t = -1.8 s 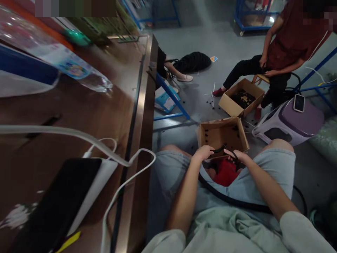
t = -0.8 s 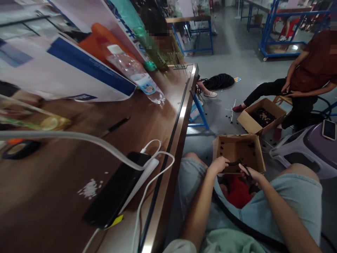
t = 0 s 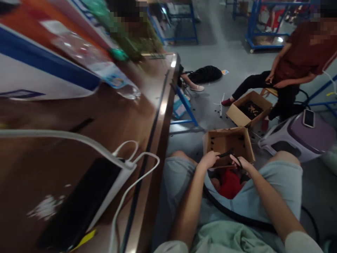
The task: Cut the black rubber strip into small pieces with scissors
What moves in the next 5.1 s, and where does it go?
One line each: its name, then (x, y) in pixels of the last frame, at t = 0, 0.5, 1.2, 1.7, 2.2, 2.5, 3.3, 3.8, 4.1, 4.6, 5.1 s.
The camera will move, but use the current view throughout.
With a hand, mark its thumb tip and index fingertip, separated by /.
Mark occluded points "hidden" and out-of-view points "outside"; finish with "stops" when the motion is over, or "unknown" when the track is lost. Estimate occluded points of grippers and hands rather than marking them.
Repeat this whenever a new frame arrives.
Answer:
black rubber strip: (229, 214) (223, 214) (223, 210) (227, 207) (233, 210) (233, 209) (232, 210) (231, 210) (228, 208) (227, 210) (230, 210)
black-handled scissors: (236, 160) (235, 162) (240, 152) (237, 156) (239, 158) (238, 160) stops
left hand: (219, 158)/(221, 157) (218, 157)/(219, 154) (220, 154)/(215, 157) (216, 150)/(214, 150) (219, 153)/(219, 152) (218, 155)/(218, 153) (219, 156)/(219, 156) (218, 156)/(218, 155) (218, 158)/(218, 158) (219, 157)/(219, 155) (219, 157)/(219, 153)
right hand: (230, 156)/(234, 165) (230, 155)/(233, 164) (232, 150)/(235, 152) (229, 156)/(234, 160) (231, 152)/(232, 161) (231, 156)/(234, 166) (231, 155)/(233, 164) (229, 157)/(235, 166) (230, 157)/(234, 167) (230, 154)/(233, 164) (230, 158)/(237, 167)

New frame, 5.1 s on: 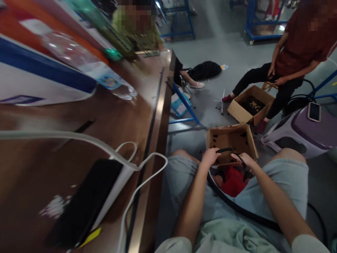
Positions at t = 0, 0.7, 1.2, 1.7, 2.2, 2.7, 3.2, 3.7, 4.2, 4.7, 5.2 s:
black rubber strip: (233, 206) (231, 203) (233, 202) (236, 204) (237, 208) (239, 199) stops
black-handled scissors: (239, 157) (239, 156) (238, 154) (241, 153) (244, 148) (240, 151) (240, 152) (240, 155) stops
left hand: (220, 154)/(220, 150) (221, 155)/(221, 152) (223, 150)/(222, 148) (222, 147)/(220, 147) (226, 154)/(227, 150) (221, 147)/(220, 144) (220, 149)/(220, 145) (219, 150)/(221, 146) (219, 152)/(221, 147) (219, 153)/(222, 149) (220, 154)/(223, 150)
right hand: (231, 154)/(238, 163) (233, 154)/(237, 163) (233, 151)/(238, 160) (235, 148)/(237, 156) (236, 145)/(238, 151) (233, 149)/(236, 153) (233, 148)/(237, 158) (233, 150)/(239, 161) stops

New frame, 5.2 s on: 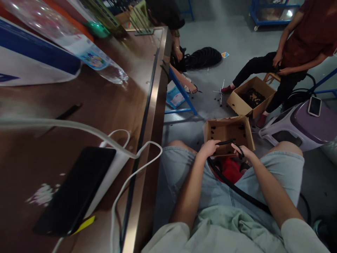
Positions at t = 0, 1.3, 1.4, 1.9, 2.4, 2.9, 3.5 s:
left hand: (218, 146)/(220, 142) (218, 146)/(218, 144) (217, 147)/(218, 144) (217, 147)/(219, 145) (217, 146)/(216, 145) (218, 147)/(217, 146) (219, 150)/(219, 149)

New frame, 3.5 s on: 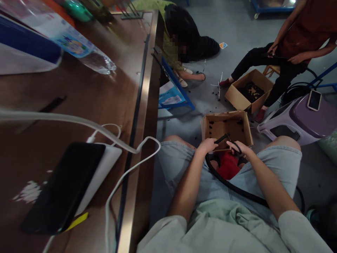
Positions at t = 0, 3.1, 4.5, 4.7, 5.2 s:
black-handled scissors: (233, 144) (227, 153) (232, 138) stops
right hand: (226, 141)/(231, 151) (226, 138)/(219, 148) (225, 133)/(226, 141) (226, 131)/(225, 142) (224, 135)/(229, 146)

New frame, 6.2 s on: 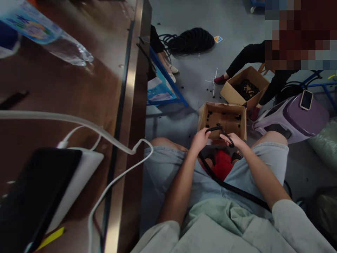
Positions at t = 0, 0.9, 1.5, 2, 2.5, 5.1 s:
black rubber strip: (224, 185) (225, 185) (223, 184) (220, 184) (207, 174) (214, 127)
left hand: (210, 132)/(210, 130) (211, 134)/(211, 133) (213, 137)/(213, 134) (210, 135)/(211, 134) (212, 139)/(214, 139) (210, 131)/(211, 128)

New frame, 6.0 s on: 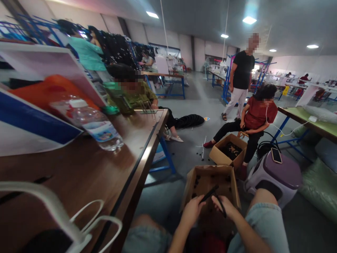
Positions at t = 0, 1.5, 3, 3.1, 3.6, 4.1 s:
left hand: (202, 202)/(205, 197) (205, 198)/(207, 194) (204, 198)/(207, 194) (203, 198)/(206, 194) (203, 198)/(205, 196) (200, 194)/(202, 196)

